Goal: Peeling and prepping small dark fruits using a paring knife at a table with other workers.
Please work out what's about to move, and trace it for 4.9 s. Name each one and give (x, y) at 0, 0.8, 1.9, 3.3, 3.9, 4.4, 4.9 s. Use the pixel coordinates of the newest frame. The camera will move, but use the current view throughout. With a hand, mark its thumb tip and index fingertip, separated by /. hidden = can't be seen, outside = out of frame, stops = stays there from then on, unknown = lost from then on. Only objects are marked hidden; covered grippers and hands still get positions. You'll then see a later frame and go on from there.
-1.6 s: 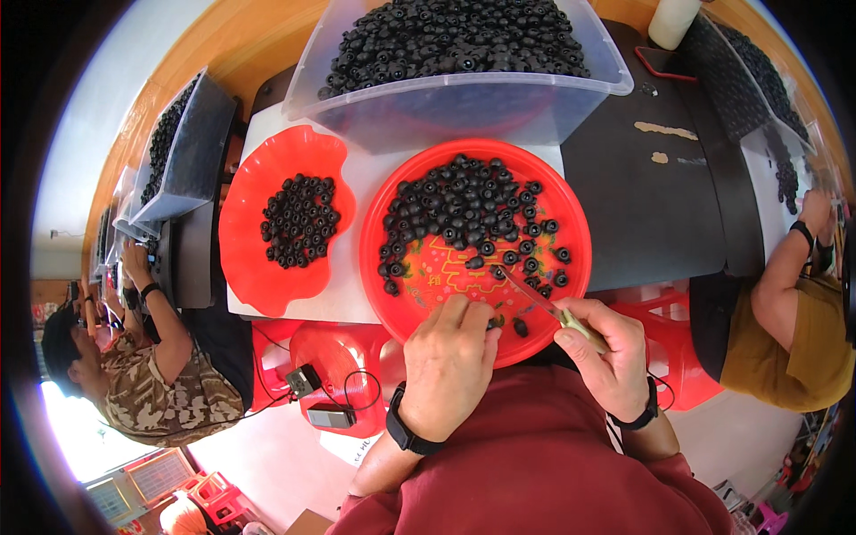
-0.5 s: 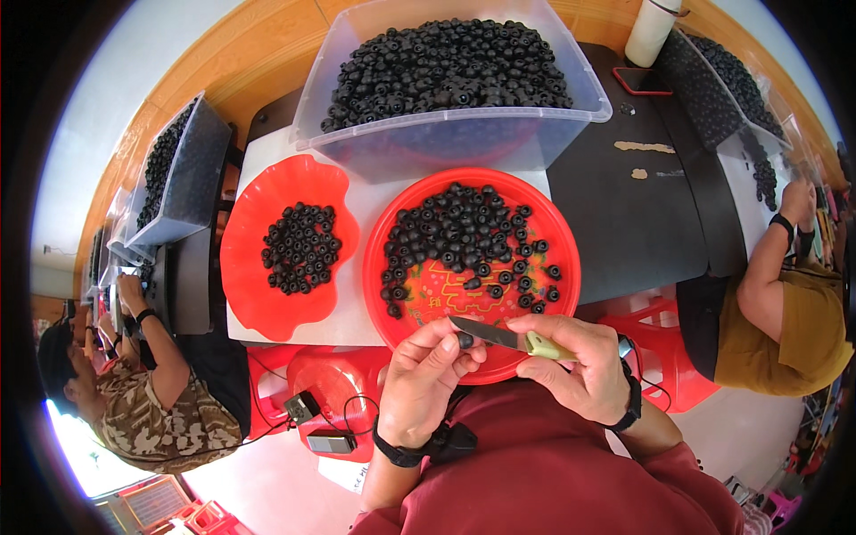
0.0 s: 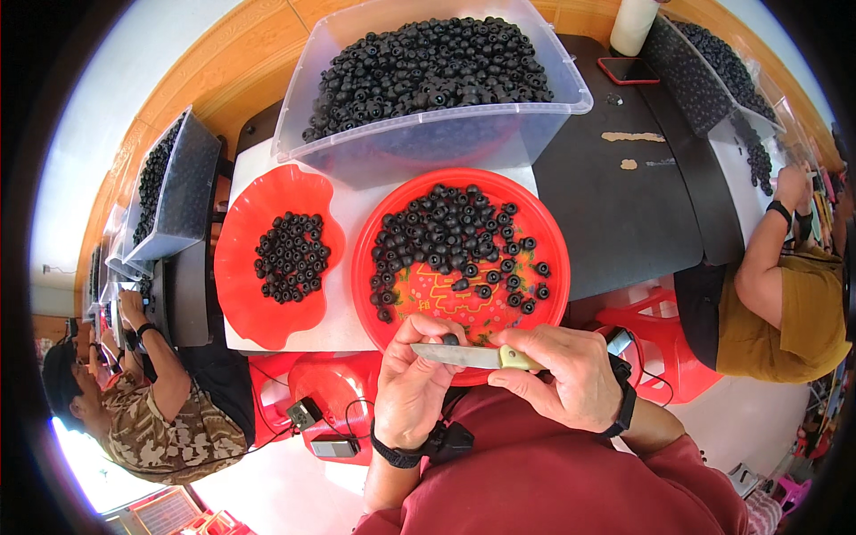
paring knife with pale green handle: (498, 357) (492, 356) (509, 342) (507, 360) (508, 353) (512, 334) (505, 339)
small dark fruit: (449, 341) (446, 340) (452, 351) (453, 344) (463, 353) (473, 361) (498, 357)
left hand: (431, 352)/(436, 332) (435, 352)/(435, 338) (439, 355)/(440, 344) (442, 357)/(436, 341) (440, 346)/(434, 337) (460, 364)/(456, 353) (486, 363)/(482, 338)
right hand: (493, 381)/(506, 341) (490, 376)/(501, 334) (503, 364)/(514, 329) (501, 385)/(512, 346) (505, 376)/(514, 338) (505, 357)/(519, 325) (494, 363)/(499, 343)

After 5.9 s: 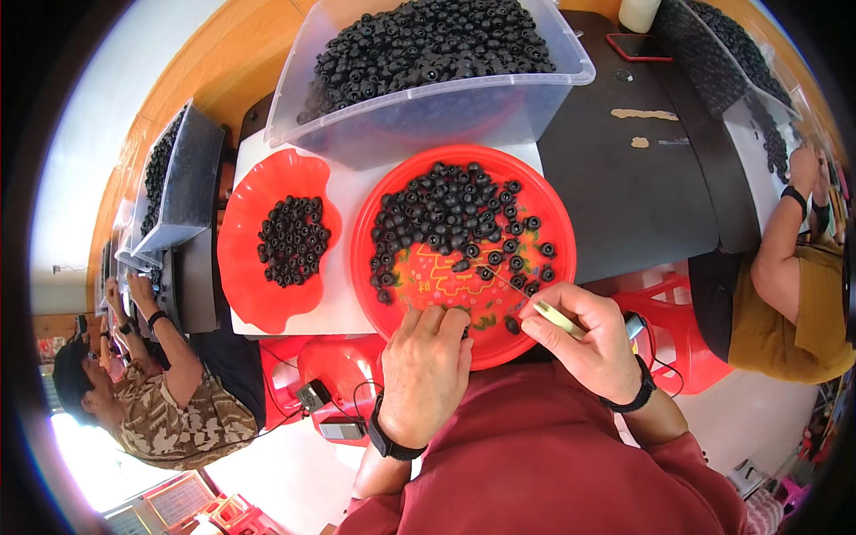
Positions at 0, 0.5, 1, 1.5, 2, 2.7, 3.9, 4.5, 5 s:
paring knife with pale green handle: (538, 305) (522, 313) (495, 348) (490, 345) (491, 342) (491, 338) (505, 332) (499, 345) (499, 341)
small dark fruit: (465, 332) (460, 333) (438, 320) (439, 322) (440, 320) (436, 318) hidden (444, 324) (444, 319)
left hand: (466, 342)/(459, 323) (456, 336)/(454, 318) (416, 326)/(425, 307) (420, 335)/(425, 320) (424, 332)/(426, 317) (425, 331)/(421, 315) (427, 327)/(430, 318) (429, 335)/(427, 320) (429, 328)/(427, 318)
right hand: (528, 322)/(530, 312) (513, 338)/(522, 319) (491, 371)/(505, 333) (488, 368)/(505, 330) unknown

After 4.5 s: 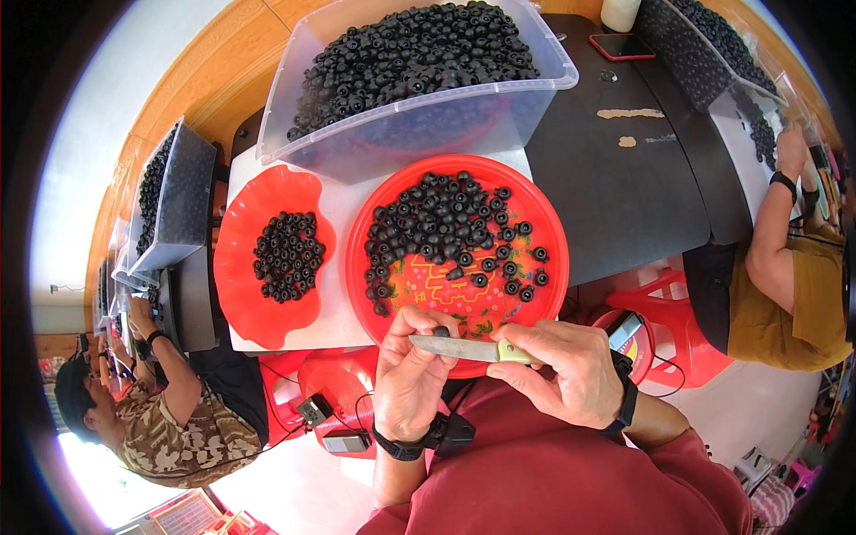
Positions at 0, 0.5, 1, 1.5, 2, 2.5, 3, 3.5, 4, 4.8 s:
paring knife with pale green handle: (496, 352) (497, 347) (485, 346) (499, 296) (476, 316) (490, 315) (529, 292) (551, 298) (534, 314) (466, 358)
small dark fruit: (441, 333) (441, 328) (438, 329) (464, 348) (459, 342) (462, 342) hidden hidden hidden hidden
small dark fruit: (455, 273) (455, 273) (455, 273) (455, 273) (455, 273) (455, 273) (455, 273) (450, 300) (446, 325) (405, 341)
left hand: (427, 345)/(424, 330) (426, 338)/(424, 328) (424, 338)/(421, 325) (449, 348)/(450, 343) (445, 339)/(443, 326) (443, 345)/(441, 330) (447, 310)/(448, 283) (460, 313)/(460, 293) (447, 327)/(453, 313) (400, 345)/(410, 324)
right hand: (494, 376)/(507, 335) (498, 370)/(507, 331) (486, 367)/(496, 329) (493, 319)/(507, 291) (475, 352)/(486, 325) (482, 355)/(493, 327) (520, 321)/(526, 306) (542, 325)/(547, 309) (540, 329)/(542, 312) (463, 381)/(480, 349)

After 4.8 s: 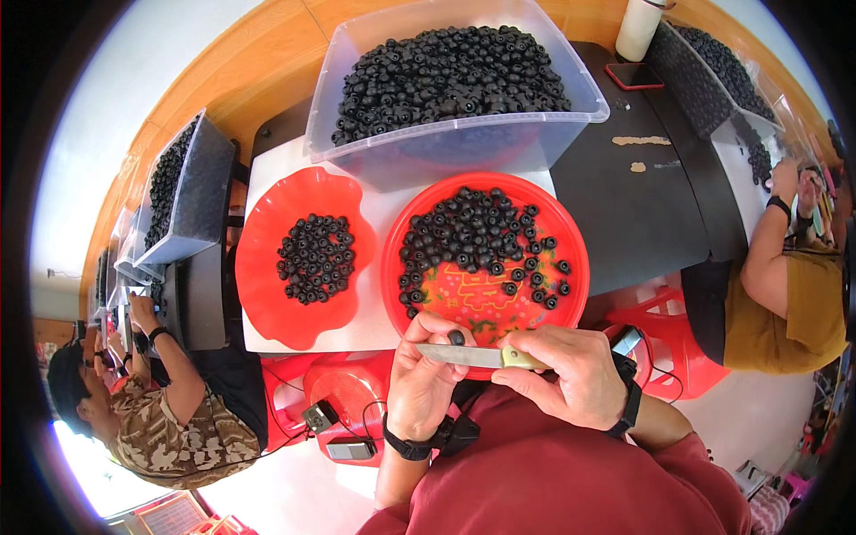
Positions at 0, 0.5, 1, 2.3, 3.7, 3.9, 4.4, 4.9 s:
small dark fruit: (456, 337) (467, 337) (466, 336) (477, 341) (479, 337) (479, 335) (474, 332) (482, 335)
left hand: (439, 344)/(447, 326) (446, 347)/(446, 332) (447, 348)/(444, 335) (457, 351)/(453, 337) (465, 349)/(454, 336) stops
right hand: (498, 379)/(514, 349) (507, 374)/(523, 346) (503, 373)/(516, 340) (513, 378)/(525, 344) stops

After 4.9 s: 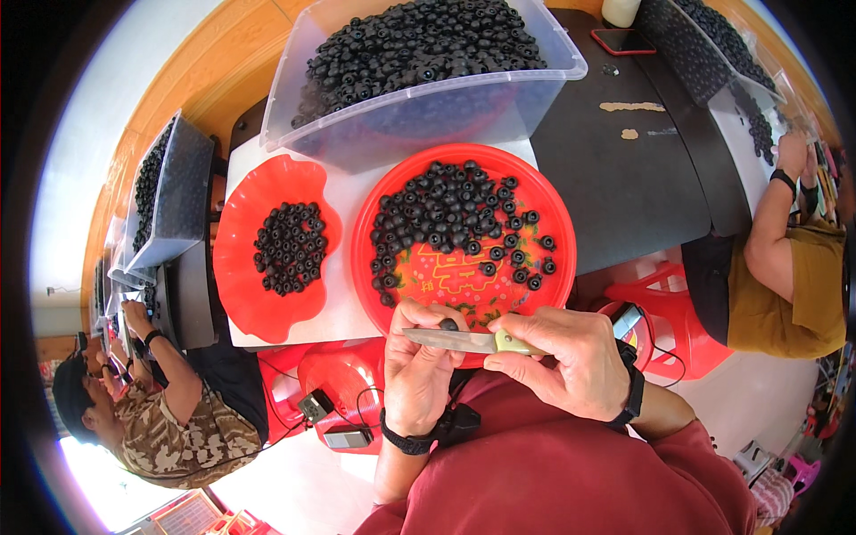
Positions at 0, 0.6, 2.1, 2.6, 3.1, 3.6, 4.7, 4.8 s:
paring knife with pale green handle: (495, 342) (503, 332) (502, 331) (501, 332) (489, 332) (503, 303) (570, 279) (569, 277)
left hand: (439, 333)/(431, 319) (434, 328)/(430, 320) (448, 333)/(438, 326) (451, 334)/(438, 326) (447, 331)/(434, 325) (443, 329)/(438, 324) (393, 317)/(375, 280) (436, 315)/(433, 278)
right hand: (493, 364)/(505, 328) (507, 344)/(517, 342) (512, 327)/(517, 365) (510, 326)/(515, 368) (501, 318)/(508, 372) (508, 313)/(512, 354) (545, 318)/(556, 323) (547, 316)/(557, 320)

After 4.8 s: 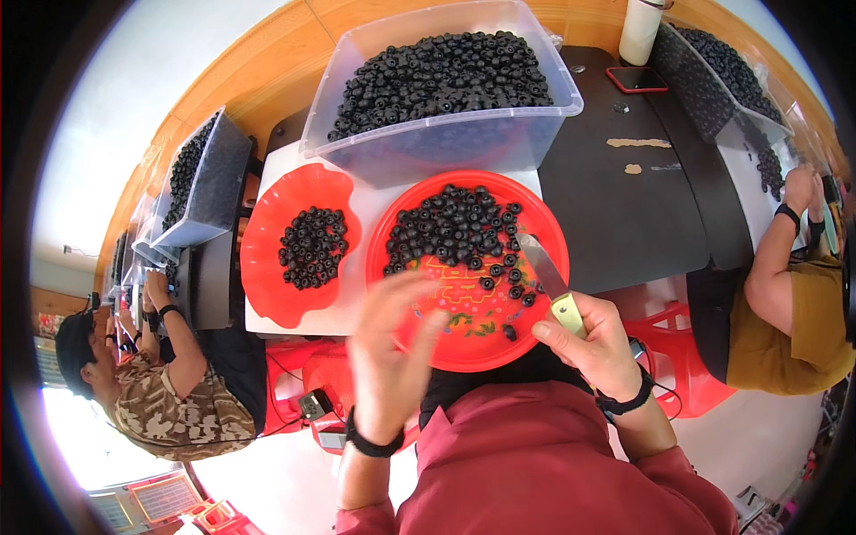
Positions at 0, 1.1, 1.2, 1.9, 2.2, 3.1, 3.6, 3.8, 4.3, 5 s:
paring knife with pale green handle: (559, 296) (561, 305) (562, 305) (481, 313) (466, 321) (483, 339) (491, 321) (482, 313) (481, 298) (474, 297)
small dark fruit: (487, 282) (476, 299) (476, 307) (462, 331) (461, 328) (453, 318) (453, 322) (471, 330) hidden hidden
left hand: (435, 317)/(435, 283) (476, 304)/(472, 290) (476, 310)/(471, 295) (451, 327)/(456, 313) (443, 328)/(449, 316) (432, 322)/(444, 312) (434, 319)/(441, 307) (452, 328)/(455, 314) (459, 332)/(461, 314) (455, 339)/(457, 313)
right hand: (535, 329)/(545, 336) (546, 335)/(547, 338) (545, 333)/(548, 338) (474, 344)/(474, 311) (465, 338)/(462, 305) (480, 361)/(498, 324) (486, 343)/(503, 316) (476, 340)/(483, 317) (474, 330)/(472, 335) (468, 330)/(466, 340)

